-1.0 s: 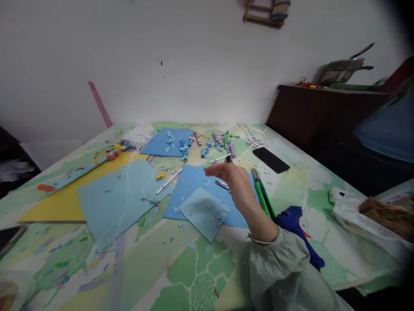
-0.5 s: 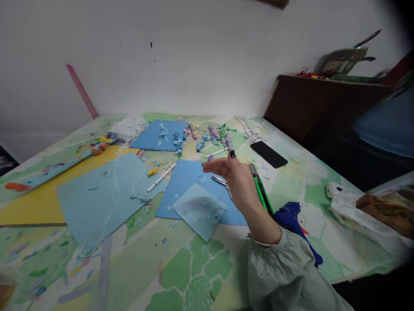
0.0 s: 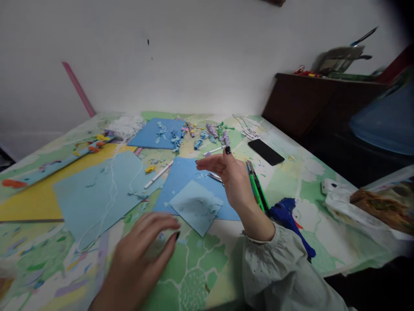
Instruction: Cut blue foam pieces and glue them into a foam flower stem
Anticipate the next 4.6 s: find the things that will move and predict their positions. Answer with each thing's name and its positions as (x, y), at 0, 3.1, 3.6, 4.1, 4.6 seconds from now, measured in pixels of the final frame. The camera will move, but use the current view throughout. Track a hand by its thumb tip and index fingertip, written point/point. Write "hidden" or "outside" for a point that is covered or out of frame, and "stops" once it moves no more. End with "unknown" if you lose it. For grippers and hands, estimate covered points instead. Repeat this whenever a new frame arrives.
right hand: (231, 146)/(202, 163) (305, 235)/(305, 222) (285, 228)/(297, 220) (293, 225)/(300, 208) (212, 192)/(205, 188)

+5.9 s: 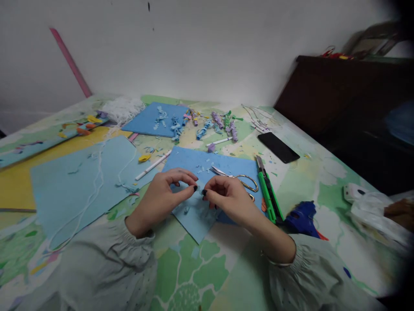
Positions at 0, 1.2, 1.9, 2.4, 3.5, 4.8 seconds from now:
left hand: (196, 187)/(197, 189) (183, 184)/(185, 182) (185, 182)/(185, 182) (179, 162)/(186, 169) (184, 197)/(183, 197) (181, 187)/(178, 188)
right hand: (208, 194)/(204, 196) (201, 198)/(193, 195) (186, 210)/(191, 207) (193, 201)/(193, 204) (236, 183)/(229, 179) (206, 201)/(197, 197)

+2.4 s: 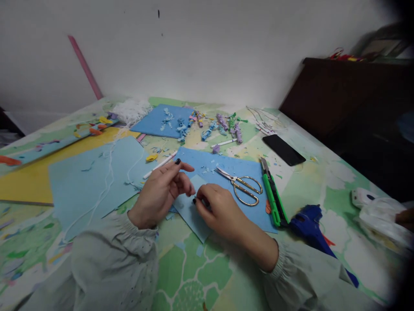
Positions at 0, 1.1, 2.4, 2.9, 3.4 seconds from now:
left hand: (186, 162)/(192, 170) (190, 196)/(188, 197) (187, 186)/(183, 187) (188, 187)/(186, 188) (191, 188)/(189, 189)
right hand: (199, 200)/(198, 204) (240, 184)/(233, 180) (210, 201)/(202, 197) (205, 200)/(196, 195) (207, 198)/(197, 196)

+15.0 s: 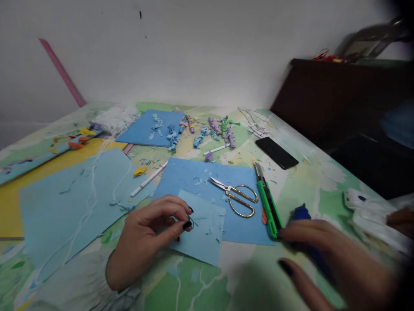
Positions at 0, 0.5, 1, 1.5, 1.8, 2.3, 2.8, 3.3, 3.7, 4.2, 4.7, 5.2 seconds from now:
tiny blue foam petal piece: (192, 221) (195, 230) (198, 233) (199, 232) (198, 231) (199, 232) (196, 229) (198, 225) (199, 226) (199, 226) (198, 227) (202, 226)
left hand: (185, 219)/(186, 229) (191, 228)/(190, 234) (192, 231)/(189, 235) (192, 232)/(191, 234) (193, 234)/(192, 232) (190, 234)/(196, 238) (189, 230)/(190, 233) (196, 225)/(195, 226) stops

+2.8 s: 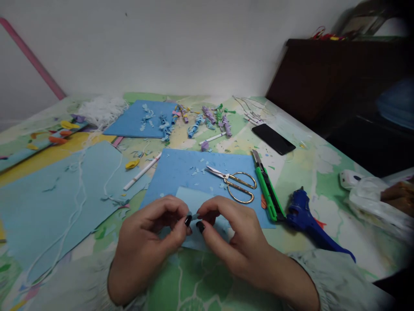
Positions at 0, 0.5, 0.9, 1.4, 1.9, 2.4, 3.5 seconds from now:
left hand: (187, 218)/(188, 222) (194, 213)/(194, 214) (193, 213)/(195, 216) (192, 213)/(196, 216) (191, 212)/(194, 217) (192, 213)/(195, 215) (195, 215)/(198, 216)
right hand: (206, 224)/(200, 221) (209, 218)/(201, 219) (208, 217)/(202, 222) (209, 217)/(202, 220) (205, 220)/(200, 224) (210, 214)/(204, 219) (208, 219)/(203, 219)

